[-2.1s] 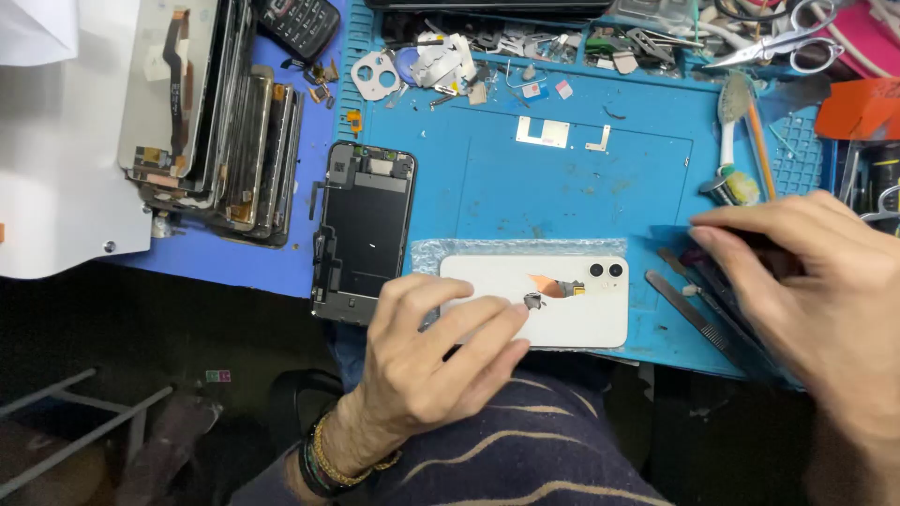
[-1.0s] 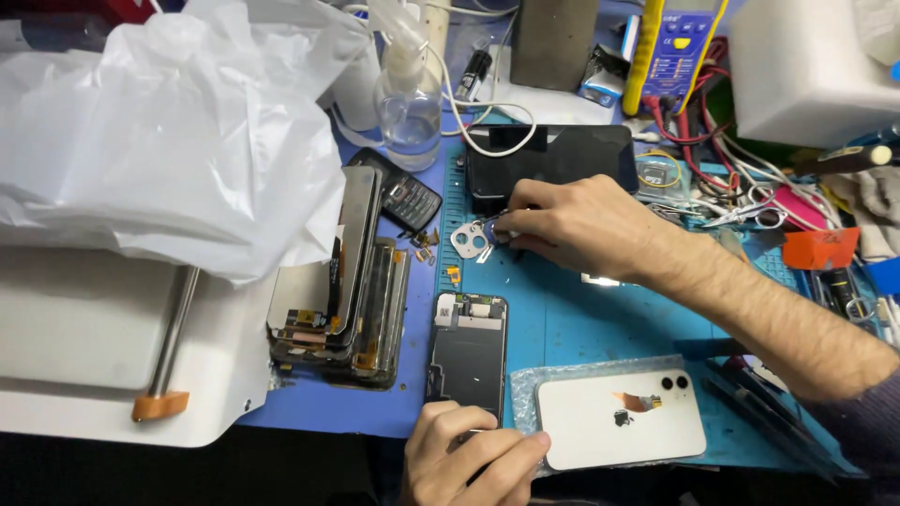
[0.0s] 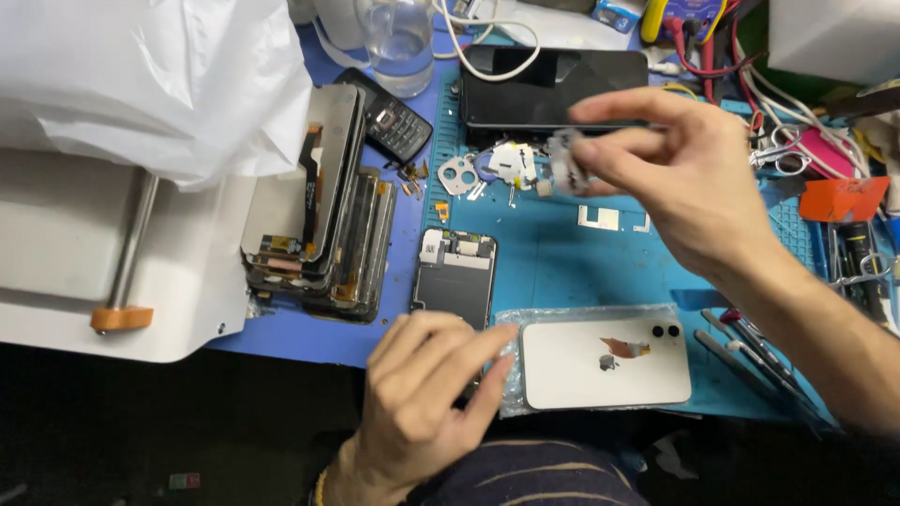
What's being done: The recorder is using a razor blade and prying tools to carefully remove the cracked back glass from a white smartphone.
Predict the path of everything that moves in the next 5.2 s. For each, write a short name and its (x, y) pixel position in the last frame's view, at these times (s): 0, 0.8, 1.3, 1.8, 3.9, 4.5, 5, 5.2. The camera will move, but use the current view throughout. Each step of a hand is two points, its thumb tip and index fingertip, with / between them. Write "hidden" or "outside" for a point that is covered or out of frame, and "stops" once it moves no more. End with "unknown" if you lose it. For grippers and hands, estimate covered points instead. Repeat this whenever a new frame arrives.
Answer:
white smartphone with cracked back: (606, 363) (606, 363) (606, 363) (606, 363) (606, 363) (606, 363) (635, 398) (630, 399)
bubble wrap sheet: (588, 315) (588, 315) (588, 315) (588, 315) (588, 315) (588, 315) (623, 335) (617, 333)
gray razor blade: (568, 160) (644, 357) (489, 176) stops
silver double-edge razor blade: hidden hidden hidden hidden (681, 433) (658, 416) (639, 346) (628, 342)
left hand: (502, 355)/(509, 325) (640, 340)/(636, 337) (528, 360)/(522, 353) (509, 366)/(512, 350) (645, 421)/(617, 372) (639, 435)/(627, 420) (599, 446)/(607, 338) (590, 443)/(606, 339)
right hand: (587, 145)/(580, 117) (673, 344)/(666, 326) (522, 192)/(519, 188) (788, 225)/(779, 213) (754, 405)/(753, 392) (667, 452)/(660, 410) (650, 361)/(647, 351) (642, 359)/(633, 346)

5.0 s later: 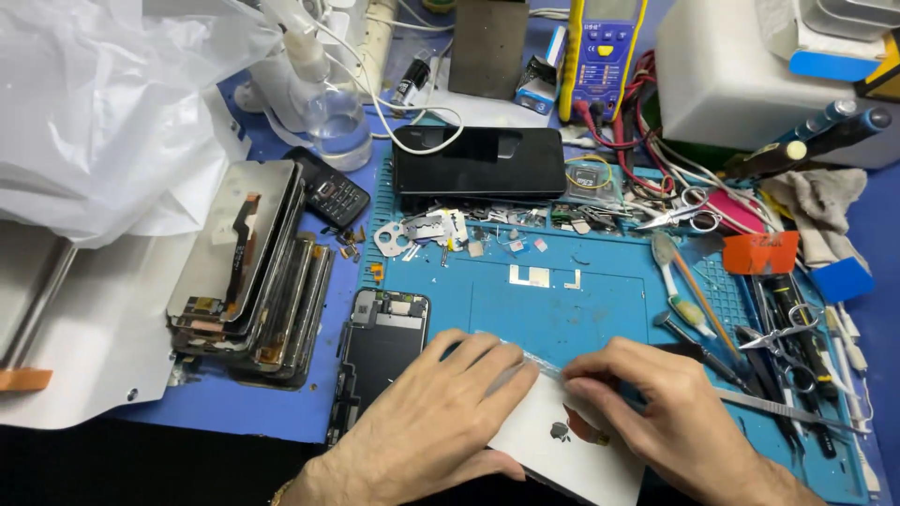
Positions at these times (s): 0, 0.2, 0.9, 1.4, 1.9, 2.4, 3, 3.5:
white smartphone with cracked back: (560, 427) (557, 428) (550, 423) (543, 415) (603, 441) (620, 444) (568, 414) (538, 405)
bubble wrap sheet: (546, 365) (542, 362) (532, 356) (531, 350) (584, 354) (601, 352) (559, 345) (528, 344)
silver double-edge razor blade: (565, 377) (556, 374) (560, 370) (568, 366) (568, 362) (571, 355) (606, 362) (644, 381)
left hand: (521, 477)/(524, 366) (513, 474)/(522, 367) (491, 440)/(481, 359) (444, 377)/(440, 359) (363, 319)/(359, 303) (378, 333)/(372, 312) (456, 367)/(440, 319) (479, 399)/(457, 337)
right hand: (575, 391)/(572, 381) (569, 390)/(562, 378) (564, 367)/(561, 363) (576, 367)/(582, 365) (579, 368)/(584, 367) (572, 363)/(578, 371) (605, 369)/(613, 368) (649, 387)/(654, 386)

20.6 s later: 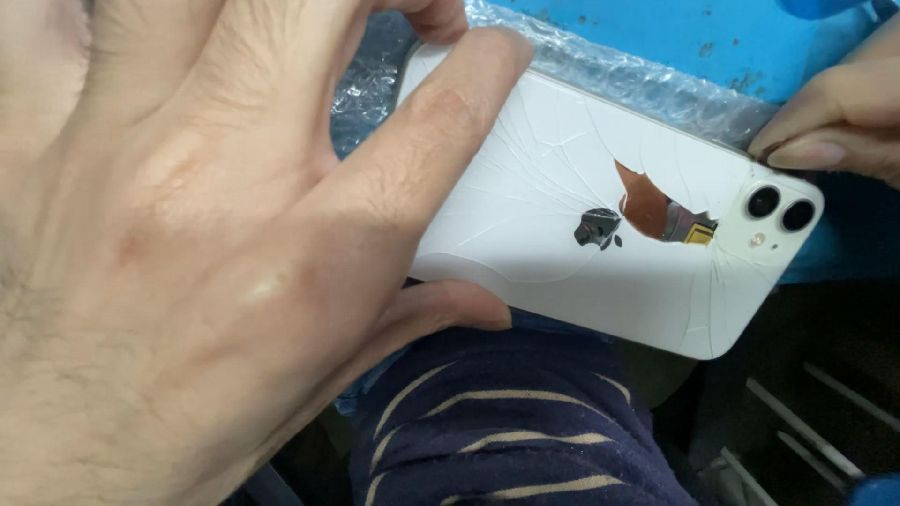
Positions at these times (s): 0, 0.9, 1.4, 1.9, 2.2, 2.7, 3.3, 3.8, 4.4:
white smartphone with cracked back: (596, 218) hidden hidden (605, 280) (650, 281) (670, 273) (669, 249) (670, 236) (669, 237)
bubble wrap sheet: (612, 73) hidden hidden (606, 142) (641, 103) (689, 78) stops
silver double-edge razor blade: (761, 153) (730, 165) (821, 134) outside outside stops
metal tweezers: hidden hidden (880, 209) (880, 209) outside outside outside outside outside
right hand: (784, 165)/(769, 158) (750, 173)/(735, 162) unknown

